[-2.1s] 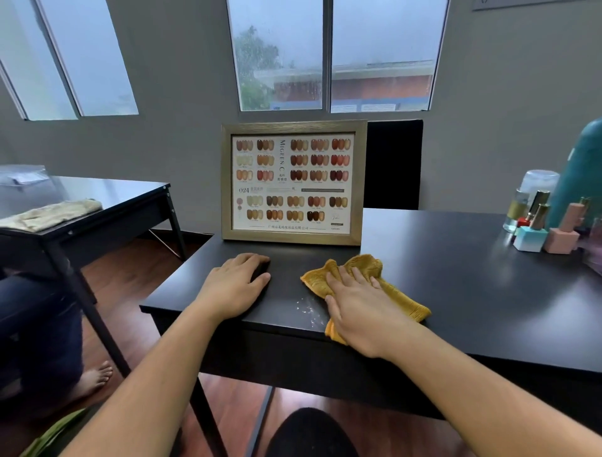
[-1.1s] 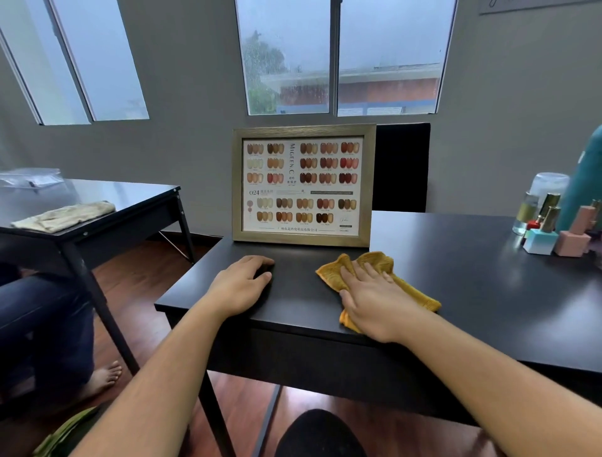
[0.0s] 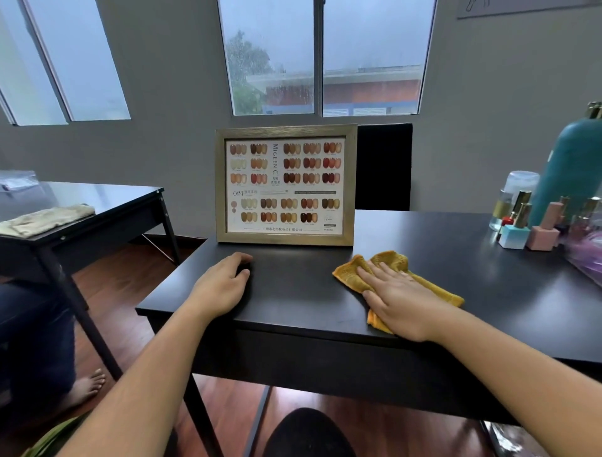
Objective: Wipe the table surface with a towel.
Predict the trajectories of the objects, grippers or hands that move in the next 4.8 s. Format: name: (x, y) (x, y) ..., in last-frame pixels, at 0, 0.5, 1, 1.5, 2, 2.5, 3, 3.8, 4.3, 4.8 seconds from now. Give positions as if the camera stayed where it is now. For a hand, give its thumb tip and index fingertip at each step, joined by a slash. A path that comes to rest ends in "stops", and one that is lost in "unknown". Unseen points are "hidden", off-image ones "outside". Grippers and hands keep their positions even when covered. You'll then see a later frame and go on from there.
yellow towel: (393, 287) (352, 301) (437, 272) (441, 303) (411, 280) (506, 275) (442, 285) (395, 304) (301, 285) (304, 297)
left hand: (245, 266)/(251, 255) (263, 263)/(265, 254) (313, 269)/(310, 254) (313, 270)/(311, 254) (323, 267)/(318, 250) (381, 277)/(365, 253) (379, 275)/(366, 251) (257, 283)/(273, 263) (226, 279)/(226, 267) (292, 258)/(278, 241)
right hand: (362, 288)/(356, 261) (319, 302)/(318, 270) (404, 270)/(404, 247) (409, 306)/(395, 272) (382, 281)/(376, 254) (473, 271)/(468, 249) (413, 288)/(402, 260) (365, 307)/(350, 275) (271, 293)/(269, 265) (338, 248)/(320, 227)

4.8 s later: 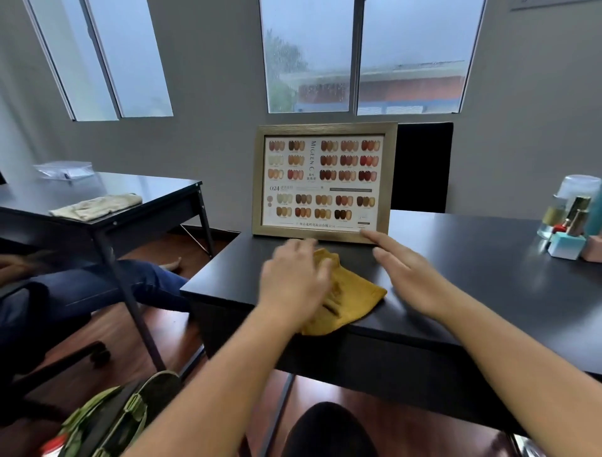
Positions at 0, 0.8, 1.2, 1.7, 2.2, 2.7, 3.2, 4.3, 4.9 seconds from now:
yellow towel: (337, 292) (292, 282) (294, 270) (220, 272) (330, 281) (334, 272) (424, 295) (469, 308) (437, 291)
left hand: (328, 253)/(314, 236) (317, 274)/(306, 252) (322, 260)/(310, 240) (245, 264)/(238, 246) (360, 277)/(353, 252) (366, 270)/(357, 246) (417, 259)/(406, 228) (349, 269)/(345, 250) (349, 269)/(343, 250)
right hand: (374, 246)/(356, 225) (391, 273)/(378, 252) (392, 270)/(381, 249) (395, 275)/(386, 269) (409, 263)/(391, 266) (459, 294)/(463, 267) (451, 259)/(442, 241) (430, 305)/(420, 273) (404, 289)/(393, 264)

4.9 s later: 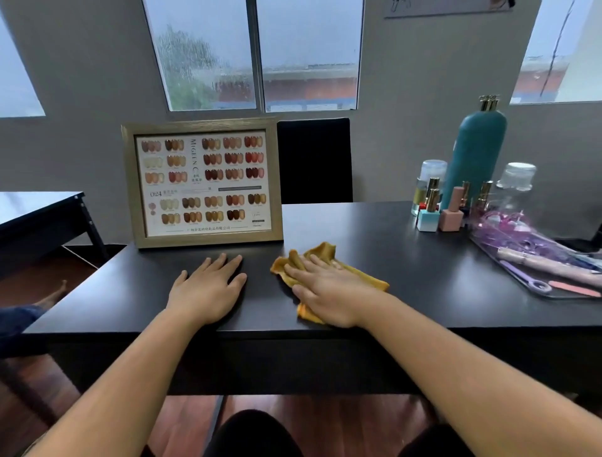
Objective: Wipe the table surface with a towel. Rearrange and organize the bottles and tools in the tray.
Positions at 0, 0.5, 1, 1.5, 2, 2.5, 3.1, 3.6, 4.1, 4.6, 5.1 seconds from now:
yellow towel: (325, 278) (413, 258) (356, 291) (356, 297) (172, 283) (134, 286) (141, 283) (137, 284) (128, 288) hidden hidden
left hand: (243, 270)/(239, 252) (293, 268)/(279, 246) (290, 252)/(281, 234) (348, 279)/(326, 261) (164, 246)/(161, 241) (123, 270)/(103, 253) (144, 277)/(136, 257) (154, 273)/(147, 255) (359, 226)/(349, 200) (469, 149)/(449, 126) (495, 145)/(467, 125)
right hand: (293, 282)/(285, 258) (381, 256)/(376, 237) (323, 278)/(311, 252) (365, 295)/(382, 287) (206, 246)/(210, 240) (164, 261)/(170, 223) (153, 287)/(179, 254) (180, 279)/(196, 245) (391, 228)/(391, 210) (520, 137)/(527, 127) (508, 176)/(508, 164)

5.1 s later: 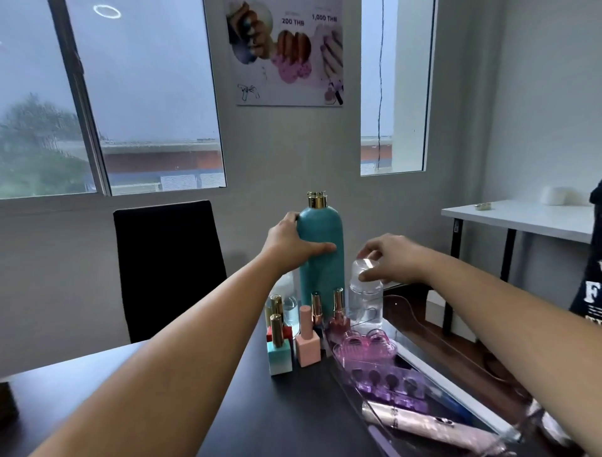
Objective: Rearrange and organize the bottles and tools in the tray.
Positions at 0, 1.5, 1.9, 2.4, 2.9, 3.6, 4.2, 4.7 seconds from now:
large teal bottle: (321, 254) (372, 222) (398, 229) (355, 250) (345, 252) (337, 244) stops
clear pump bottle: (366, 294) (360, 291) (365, 293) (318, 276) (315, 278) (303, 282) stops
dusty rose nail polish bottle: (339, 320) (339, 320) (339, 320) (339, 320) (339, 320) (339, 320) (350, 313) (360, 305)
left hand: (335, 244)/(306, 219) (369, 272)/(349, 252) (376, 276)/(357, 259) (332, 262)/(310, 253) (320, 269)/(305, 253) (293, 279)/(282, 256) stops
right hand: (357, 278)/(355, 259) (361, 198)/(393, 190) (386, 199)/(420, 187) (337, 226)/(360, 204) (338, 248)/(351, 216) (337, 259)/(342, 252) (347, 286)/(343, 284) (360, 278)/(351, 276)

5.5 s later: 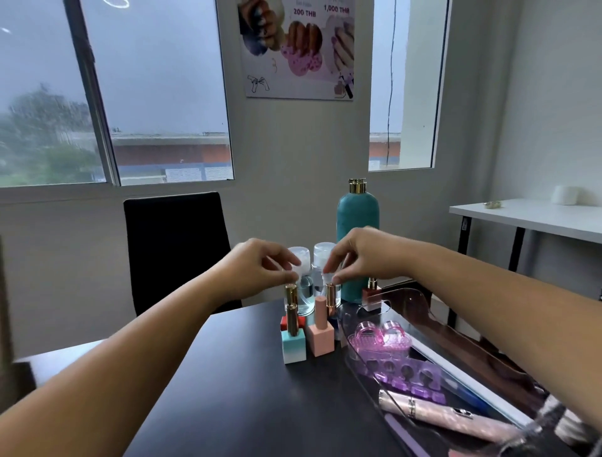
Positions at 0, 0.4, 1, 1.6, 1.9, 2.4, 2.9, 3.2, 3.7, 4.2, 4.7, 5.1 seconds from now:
navy nail polish bottle: (332, 313) (335, 311) (357, 296) stops
red nail polish bottle: (293, 320) (298, 316) (338, 301) stops
turquoise nail polish bottle: (293, 343) (293, 343) (293, 343) (293, 343) (293, 343) (294, 344) (295, 329) (300, 315) (306, 311) stops
peach pink nail polish bottle: (321, 335) (321, 335) (321, 335) (321, 335) (321, 335) (322, 335) (321, 314) (323, 307) stops
clear plastic tray: (433, 372) (433, 372) (433, 372) (433, 372) (433, 372) (433, 372) (433, 372) (433, 372) (433, 372) (433, 372) (419, 379) (390, 391)
left hand: (298, 277)/(301, 268) (299, 288)/(301, 280) (346, 276)/(341, 266) (347, 273)/(342, 263) (332, 256)/(326, 242) (296, 325)/(296, 308) (295, 304)/(293, 299) (301, 292)/(300, 284) (304, 291)/(308, 283) (307, 283)/(300, 268) (393, 378)/(381, 360) (340, 389)/(335, 370)
right hand: (330, 281)/(322, 273) (334, 287)/(328, 281) (355, 271)/(343, 267) (356, 268)/(348, 264) (355, 256)/(347, 248) (318, 299)/(310, 287) (319, 289)/(312, 283) (318, 282)/(312, 275) (314, 275)/(310, 272) (320, 264)/(315, 254) (439, 335)/(449, 329) (434, 360)/(440, 361)

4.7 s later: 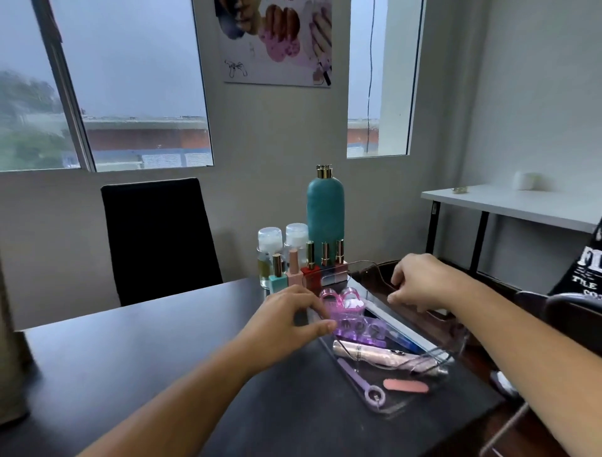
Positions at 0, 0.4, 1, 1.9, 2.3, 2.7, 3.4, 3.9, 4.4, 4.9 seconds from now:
clear plastic tray: (376, 339) (351, 350) (350, 357) stops
pink nail brush: (341, 302) (341, 302) (306, 315) (299, 320) stops
purple toe separator: (359, 329) (359, 329) (359, 329) (359, 329) (321, 348) (320, 352) (311, 364) stops
long white nail file: (400, 325) (400, 325) (400, 325) (381, 359) (377, 361) (377, 361) (384, 357) (384, 367) (382, 364) (381, 359)
blue manicure tool: (400, 339) (400, 339) (400, 339) (400, 339) (400, 339) (400, 339) (371, 363) (346, 353) (346, 358) (340, 358)
left hand: (341, 327)/(336, 317) (297, 336)/(298, 326) (290, 339)/(292, 327) stops
right hand: (388, 298)/(398, 294) (381, 317)/(386, 318) (314, 308)/(311, 299) (349, 332)/(357, 325) (332, 331)/(337, 337) (310, 344)/(325, 343) (339, 355)/(343, 333) (345, 366)/(350, 346) (322, 336)/(339, 331) (365, 360)/(371, 345)

